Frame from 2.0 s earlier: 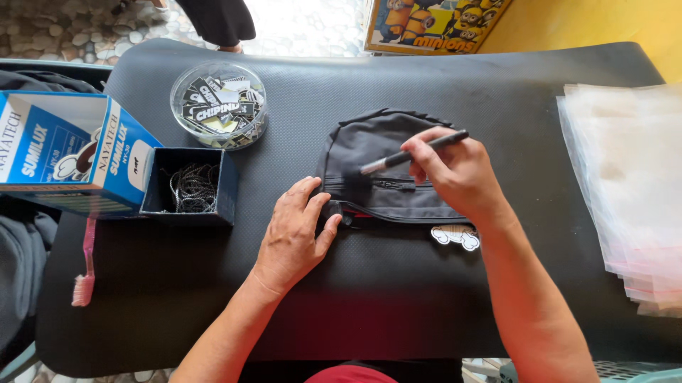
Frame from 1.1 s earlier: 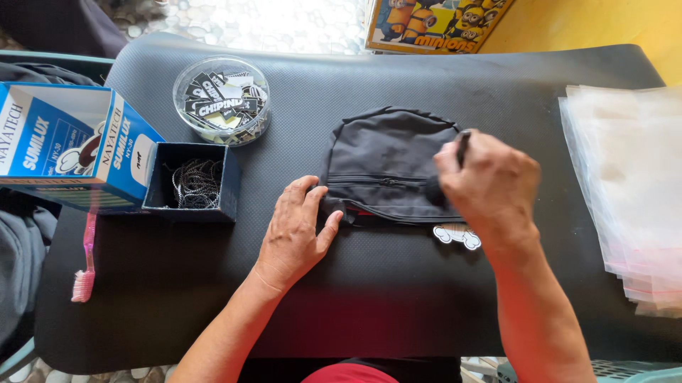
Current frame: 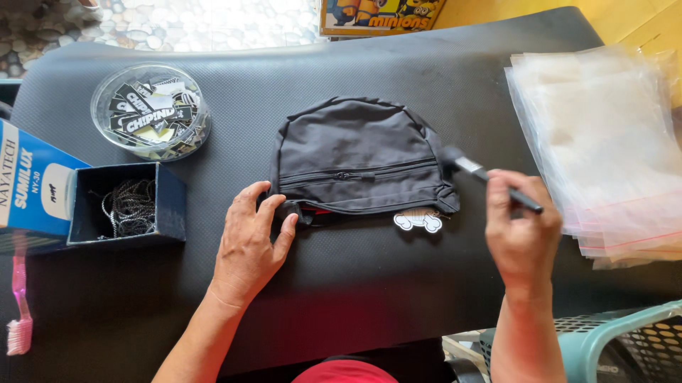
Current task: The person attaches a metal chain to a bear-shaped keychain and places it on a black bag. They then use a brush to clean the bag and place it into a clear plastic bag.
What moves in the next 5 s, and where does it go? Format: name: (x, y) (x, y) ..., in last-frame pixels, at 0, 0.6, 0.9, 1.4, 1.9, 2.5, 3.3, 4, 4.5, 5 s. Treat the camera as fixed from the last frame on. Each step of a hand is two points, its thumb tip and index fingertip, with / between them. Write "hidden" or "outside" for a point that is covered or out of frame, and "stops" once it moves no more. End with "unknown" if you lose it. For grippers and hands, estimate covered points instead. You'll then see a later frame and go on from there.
black makeup brush: (490, 179) (411, 152) (362, 141) (333, 169) (500, 167) (405, 216) (431, 156) (415, 153) (388, 132) (536, 189)
right hand: (497, 180)/(491, 176) (409, 159)/(408, 144) (360, 147)/(357, 133) (344, 168)/(335, 162) (509, 161)/(502, 166) (415, 226)/(407, 215) (417, 151)/(422, 163) (412, 159)/(408, 154) (386, 134)/(385, 126) (543, 135)/(542, 152)

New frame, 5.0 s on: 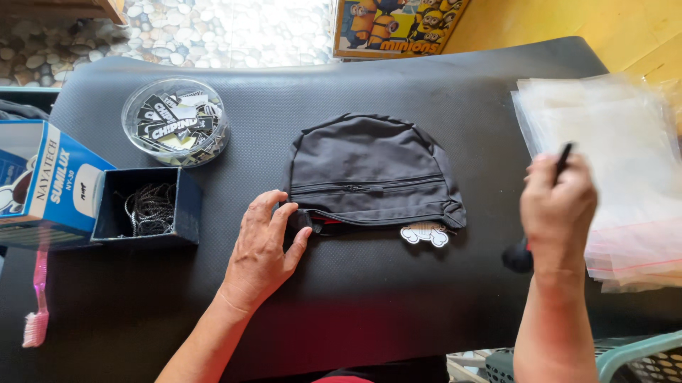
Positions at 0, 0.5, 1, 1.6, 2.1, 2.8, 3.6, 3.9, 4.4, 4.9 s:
black zippered pouch with bear tag: (372, 173) (372, 172) (374, 175) (351, 147) (335, 142) (368, 184) stops
black makeup brush: (541, 207) (486, 221) (490, 209) (491, 221) (424, 232) (510, 200) (404, 105) (443, 125) (504, 162) (462, 161)
left hand: (307, 228)/(295, 206) (348, 242)/(337, 208) (451, 228)/(425, 188) (433, 151)/(412, 141) (285, 113)/(285, 100) (301, 233)/(281, 207) (300, 238)/(285, 223) stops
right hand: (548, 156)/(548, 172) (452, 196)/(468, 204) (455, 164)/(481, 175) (498, 177)/(481, 180) (422, 191)/(429, 195) (527, 149)/(516, 176) (395, 110)/(393, 105) (448, 118)/(443, 122) (505, 155)/(504, 166) (473, 152)/(472, 156)

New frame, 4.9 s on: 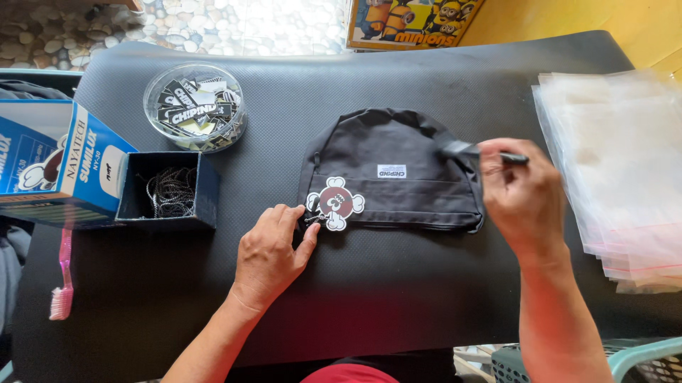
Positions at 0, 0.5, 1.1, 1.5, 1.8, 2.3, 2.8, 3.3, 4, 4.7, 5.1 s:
black zippered pouch with bear tag: (391, 171) (391, 171) (391, 171) (391, 171) (391, 171) (391, 171) (390, 171) (387, 174) (406, 180) stops
black makeup brush: (482, 153) (378, 140) (394, 131) (301, 160) (234, 194) (227, 199) stops
clear plastic zip bag: hidden hidden hidden hidden hidden hidden hidden hidden hidden (645, 170) (659, 159)
left hand: (315, 224)/(301, 212) (314, 226)/(301, 212) (313, 226)/(300, 213) (311, 226)/(297, 217) (317, 230)/(296, 212) (310, 225)/(297, 209) (306, 191)/(294, 188) (298, 188)/(290, 193) (315, 185)/(311, 184) (317, 170)/(298, 163) (359, 164)/(352, 166)
right hand: (494, 144)/(493, 148) (397, 132)/(392, 131) (382, 137)/(377, 133) (293, 186)/(277, 174) (226, 237)/(225, 218) (420, 174)/(426, 159) (458, 180)/(478, 169) (469, 185)/(477, 168) (538, 191)/(544, 182) (625, 187)/(607, 193) outside

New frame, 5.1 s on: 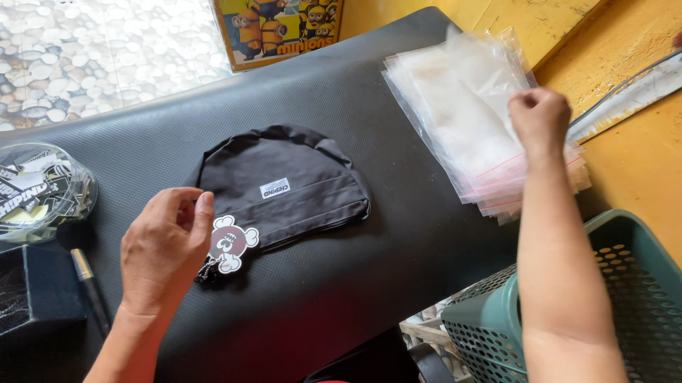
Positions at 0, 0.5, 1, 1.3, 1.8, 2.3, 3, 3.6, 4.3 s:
black zippered pouch with bear tag: (279, 193) (279, 193) (279, 193) (279, 193) (281, 206) (324, 230) (324, 230) (349, 253) (407, 278)
clear plastic zip bag: (490, 106) (436, 118) (291, 131) (263, 140) (244, 124) (255, 143) (250, 146) (239, 152) (244, 164)
left hand: (208, 199)/(205, 202) (349, 196)/(318, 151) (246, 164)/(257, 160) (206, 161)/(216, 152) (171, 140)/(146, 117) (183, 175)/(163, 139) (182, 186)/(166, 165) (176, 191)/(168, 167) (220, 220)/(193, 194)
right hand: (515, 97)/(511, 99) (352, 98)/(347, 94) (319, 136)/(312, 129) (367, 189)/(376, 176) (366, 200)/(362, 187) (386, 199)/(399, 175) (324, 100)/(336, 83) (369, 216)/(363, 208) (446, 272)/(440, 245)

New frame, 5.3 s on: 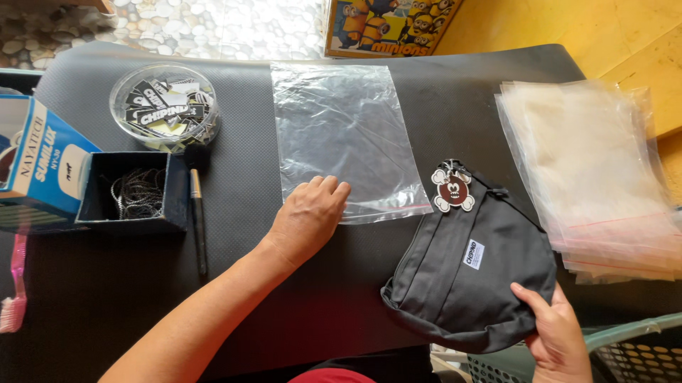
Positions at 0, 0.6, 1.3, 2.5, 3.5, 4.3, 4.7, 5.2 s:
black zippered pouch with bear tag: (474, 259) (504, 273) (441, 292) (392, 239) (373, 210) (367, 172) (368, 160) (367, 166)
clear plastic zip bag: (343, 144) (344, 139) (353, 134) (357, 144) (348, 145) (359, 139) (362, 141) (363, 146)
left hand: (337, 201)/(336, 204) (326, 194)/(340, 201) (373, 179)/(359, 178) (351, 215)/(361, 224) (397, 204)/(398, 212) (381, 210)/(385, 206) (391, 219)/(397, 214) (315, 236)/(317, 215)
right hand: (515, 285)/(525, 264) (540, 306)/(564, 283) (486, 321)/(496, 294) (471, 273)/(439, 247) (409, 268)/(416, 245) (405, 224)/(407, 213) (411, 212)/(413, 205) (399, 220)/(402, 209)

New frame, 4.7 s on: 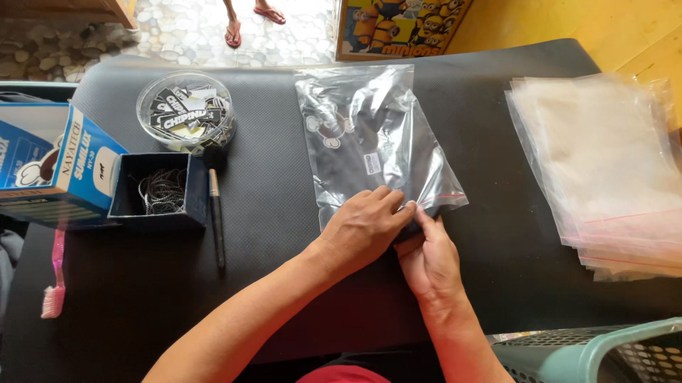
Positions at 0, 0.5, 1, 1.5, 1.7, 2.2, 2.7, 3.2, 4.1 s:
black zippered pouch with bear tag: (377, 160) (377, 166) (373, 161) (376, 149) (371, 150) (365, 151) (371, 156) stops
clear plastic zip bag: (371, 140) (372, 145) (370, 140) (372, 139) (367, 142) (365, 148) (372, 164) stops
left hand: (400, 216)/(406, 211) (327, 233)/(328, 212) (329, 224)/(338, 215) (326, 221)/(334, 214) (320, 221)/(325, 217) (333, 225)/(320, 206) (325, 229)/(320, 230) (312, 244)/(330, 230) (312, 243)/(323, 233)
right hand: (421, 210)/(422, 203) (410, 218)/(412, 207) (399, 215)/(406, 198) (391, 198)/(395, 186) (403, 205)/(402, 206) (413, 212)/(424, 184) (411, 226)/(432, 220) (434, 236)/(416, 218) (372, 227)/(360, 213)

